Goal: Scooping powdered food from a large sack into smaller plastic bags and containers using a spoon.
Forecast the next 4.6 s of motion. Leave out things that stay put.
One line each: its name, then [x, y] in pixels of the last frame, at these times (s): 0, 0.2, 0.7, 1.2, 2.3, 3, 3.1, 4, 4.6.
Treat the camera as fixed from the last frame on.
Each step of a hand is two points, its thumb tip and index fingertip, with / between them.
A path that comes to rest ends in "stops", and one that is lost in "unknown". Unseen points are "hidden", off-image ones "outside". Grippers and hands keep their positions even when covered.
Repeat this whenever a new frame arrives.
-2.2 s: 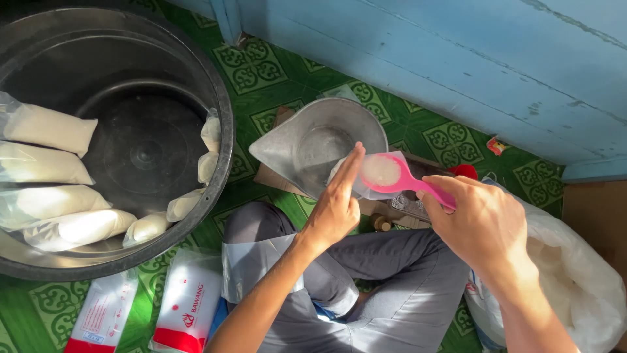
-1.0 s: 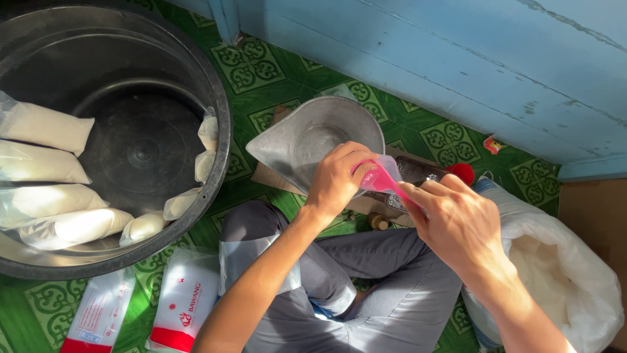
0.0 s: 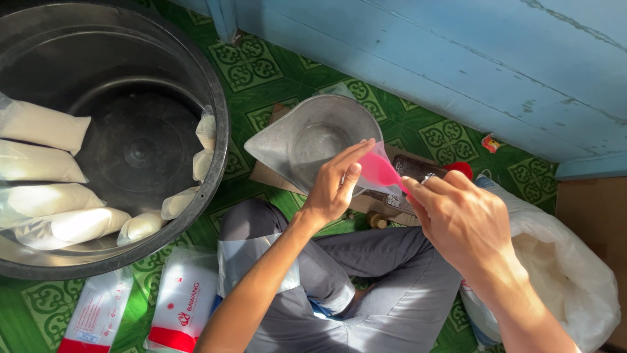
pink plastic spoon: [395, 179] [393, 185] [398, 180] [418, 183] [554, 299] [524, 260] [519, 257] [529, 253] [519, 267]
partly filled clear plastic bag: [368, 170] [371, 168] [364, 172] [359, 161] stops
left hand: [357, 165]/[374, 144] [357, 168]/[374, 146] [358, 174]/[374, 147] [340, 182]/[353, 137] outside/[387, 314] outside/[392, 312] outside/[392, 312] outside/[395, 313] outside/[396, 312]
right hand: [415, 188]/[407, 180] [418, 202]/[405, 186] [416, 188]/[416, 182] [446, 202]/[439, 184] [554, 327]/[558, 318] [528, 275]/[524, 264] [526, 270]/[517, 258] [539, 281]/[533, 265] [535, 288]/[529, 278]

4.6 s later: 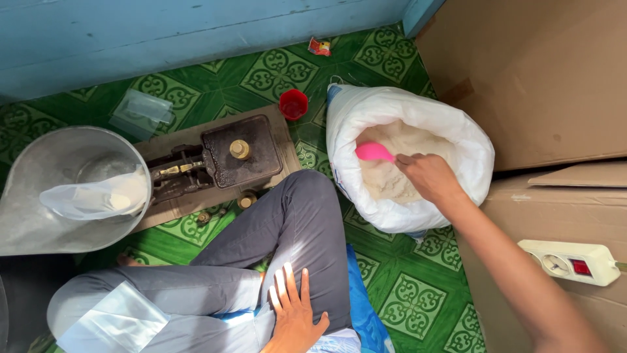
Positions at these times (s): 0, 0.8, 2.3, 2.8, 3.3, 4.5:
pink plastic spoon: [387, 157] [430, 194] [379, 197] [403, 177] [387, 171] [404, 173]
left hand: [326, 315]/[303, 273] [378, 237]/[343, 204] [367, 202]/[350, 184] [368, 200]/[347, 183] [366, 200]/[345, 183] [371, 201]/[343, 190]
right hand: [409, 169]/[402, 161] [444, 219]/[440, 200] [395, 202]/[395, 208] [420, 172]/[430, 180] [408, 169]/[416, 175] [426, 169]/[438, 174]

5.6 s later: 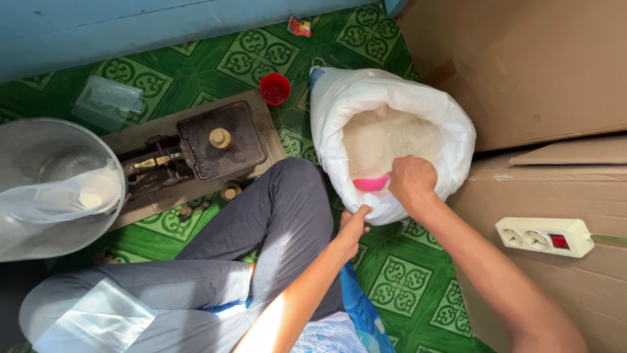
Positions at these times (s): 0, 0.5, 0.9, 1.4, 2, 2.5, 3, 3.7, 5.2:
pink plastic spoon: [380, 181] [407, 163] [428, 164] [429, 185] [406, 177] [414, 180] [405, 166] [403, 193] [398, 187]
left hand: [374, 207]/[357, 206] [373, 206]/[353, 205] [369, 236]/[357, 222] [364, 239]/[361, 225] [361, 241]/[359, 227] [355, 244]/[354, 230] [349, 244]/[350, 230] stops
right hand: [396, 173]/[403, 173] [427, 153]/[443, 151] [443, 172]/[447, 176] [435, 201]/[437, 194] [414, 188]/[416, 184] [424, 196]/[424, 187] [408, 189]/[411, 178] [416, 211]/[416, 203] [409, 202]/[411, 196]

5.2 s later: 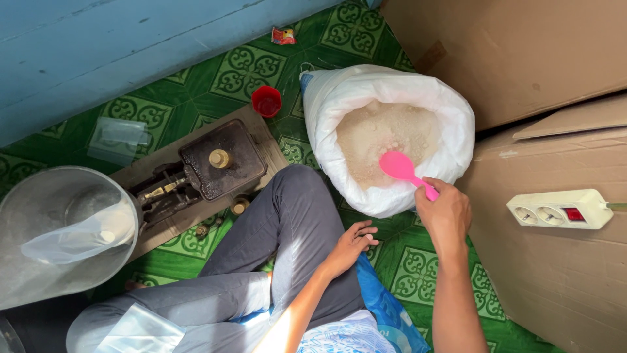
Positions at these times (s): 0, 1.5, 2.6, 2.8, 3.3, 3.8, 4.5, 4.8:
pink plastic spoon: [410, 176] [426, 170] [417, 156] [418, 154] [393, 142] [405, 143] [405, 152] [415, 146]
right hand: [423, 190]/[425, 183] [439, 185]/[441, 179] [428, 175]/[428, 164] [429, 174]/[430, 161] [405, 159]/[401, 148] [419, 162]/[418, 149] [418, 170]/[416, 159] [427, 170]/[428, 159]

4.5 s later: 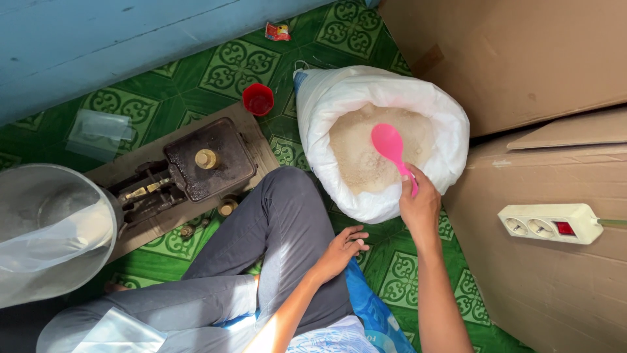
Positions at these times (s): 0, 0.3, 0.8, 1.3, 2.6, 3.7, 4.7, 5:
pink plastic spoon: [396, 158] [405, 152] [392, 158] [398, 161] [399, 162] [179, 231] [98, 273] [70, 273]
left hand: [360, 241]/[361, 227] [359, 240]/[360, 226] [358, 240]/[358, 226] [359, 240]/[359, 226] [363, 268]/[359, 265] [271, 315]/[263, 317] [59, 276]/[61, 258] [69, 271]/[62, 262]
right hand: [408, 176]/[406, 165] [417, 177]/[418, 165] [397, 184]/[398, 171] [404, 184]/[405, 169] [414, 187]/[419, 174] [215, 252]/[204, 215] [120, 295]/[125, 266] [83, 291]/[96, 261]

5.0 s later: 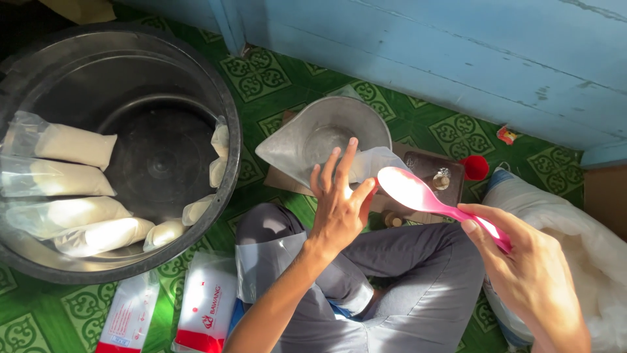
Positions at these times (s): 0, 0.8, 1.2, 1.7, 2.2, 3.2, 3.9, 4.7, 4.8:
pink plastic spoon: [439, 206] [423, 183] [410, 177] [406, 174] [406, 173] [396, 176] [405, 174] [404, 175] [412, 172]
left hand: [372, 193]/[372, 184] [372, 195]/[374, 188] [354, 183]/[360, 162] [357, 189]/[373, 174] [350, 186]/[357, 147] [351, 193]/[358, 145] [357, 194]/[357, 142] [355, 200]/[354, 145] [353, 202]/[349, 146]
right hand: [467, 227]/[467, 213] [453, 201]/[450, 189] [431, 192]/[431, 176] [425, 190]/[428, 173] [426, 189]/[426, 174] [423, 192]/[408, 181] [439, 198]/[418, 174] [431, 192]/[420, 177] [446, 190]/[434, 176]

